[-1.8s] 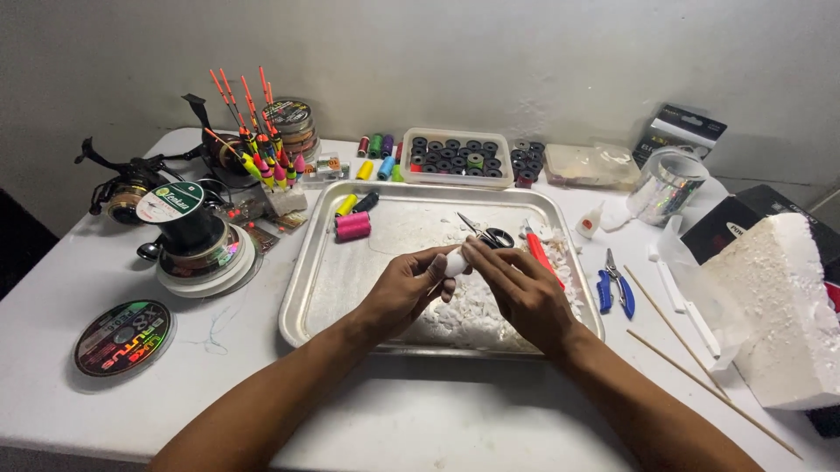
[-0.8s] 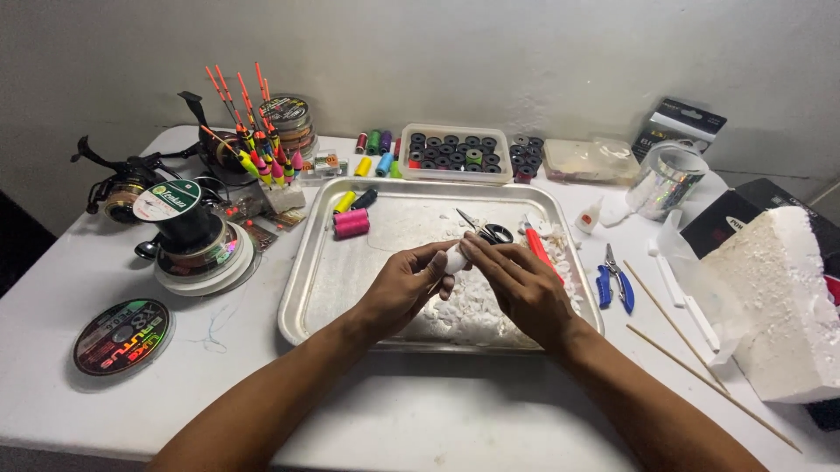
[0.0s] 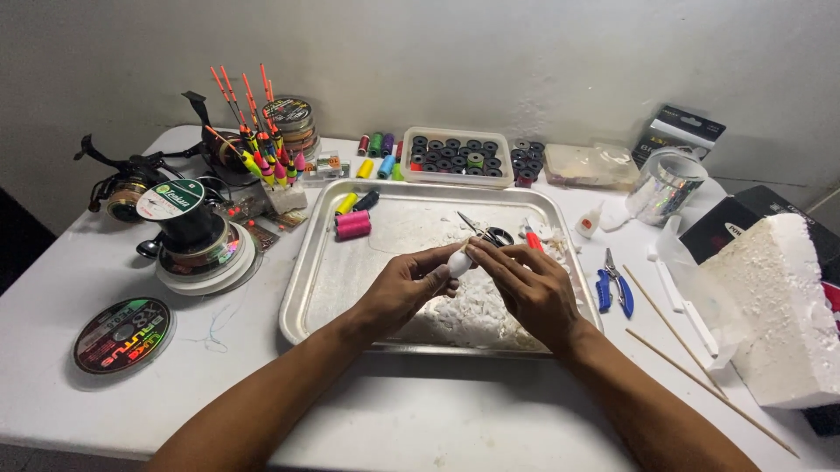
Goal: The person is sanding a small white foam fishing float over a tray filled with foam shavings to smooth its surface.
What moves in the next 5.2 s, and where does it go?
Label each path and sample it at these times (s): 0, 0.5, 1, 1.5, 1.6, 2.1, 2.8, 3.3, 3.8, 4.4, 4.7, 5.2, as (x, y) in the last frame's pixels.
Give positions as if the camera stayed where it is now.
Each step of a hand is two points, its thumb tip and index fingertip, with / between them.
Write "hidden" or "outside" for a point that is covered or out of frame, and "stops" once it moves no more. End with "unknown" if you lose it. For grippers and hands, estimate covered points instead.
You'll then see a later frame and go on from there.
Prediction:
left hand: (449, 266)/(462, 246) (452, 271)/(462, 249) (453, 271)/(462, 248) (458, 273)/(467, 251) (458, 270)/(466, 248) (456, 271)/(465, 249) (455, 272)/(464, 249) (457, 274)/(465, 248) (454, 277)/(463, 249) (456, 280)/(463, 253) stops
right hand: (492, 263)/(466, 250) (483, 272)/(459, 261) (482, 274)/(458, 262) (483, 279)/(457, 268) (482, 275)/(457, 262) (481, 282)/(455, 271) (482, 274)/(459, 264) (488, 268)/(464, 254) (486, 273)/(461, 259) (492, 257)/(475, 245) (481, 274)/(458, 265) (483, 275)/(459, 265)

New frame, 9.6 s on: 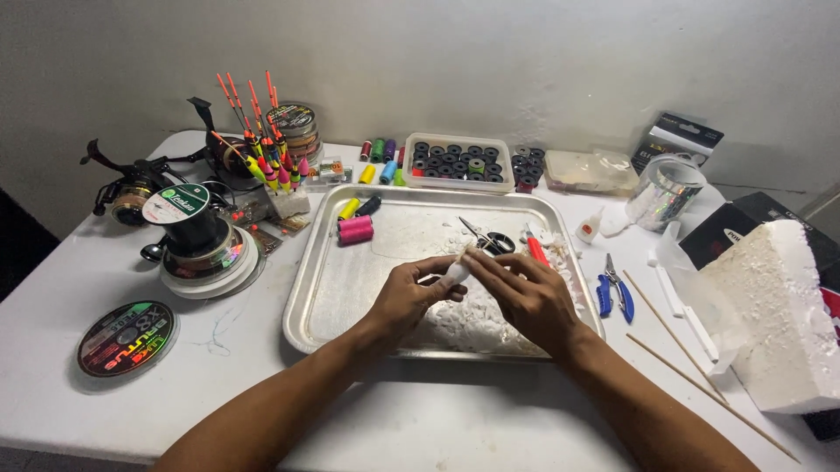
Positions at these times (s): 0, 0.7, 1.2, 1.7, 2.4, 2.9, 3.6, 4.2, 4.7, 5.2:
white foam fishing float on a thin stick: (457, 271) (451, 270) (440, 251) (447, 272) (466, 274) (451, 269) (440, 259) (442, 272) hidden hidden
dark folded sandpaper: hidden hidden hidden hidden hidden hidden (493, 264) (505, 265) (507, 287) (507, 287)
left hand: (456, 275)/(462, 257) (451, 269)/(462, 258) (431, 253)/(444, 233) (447, 263)/(456, 254) (462, 279)/(462, 259) (456, 287)/(463, 254) (446, 276)/(444, 243) (451, 289)/(434, 239) (436, 259)/(430, 275) (446, 279)/(451, 274)
right hand: (487, 275)/(465, 264) (485, 279)/(460, 270) (488, 277)/(465, 269) (477, 288)/(456, 280) (485, 273)/(465, 260) (477, 285)/(458, 277) (501, 263)/(497, 256) (501, 260)/(506, 246) (515, 257)/(529, 275) (510, 264)/(521, 264)

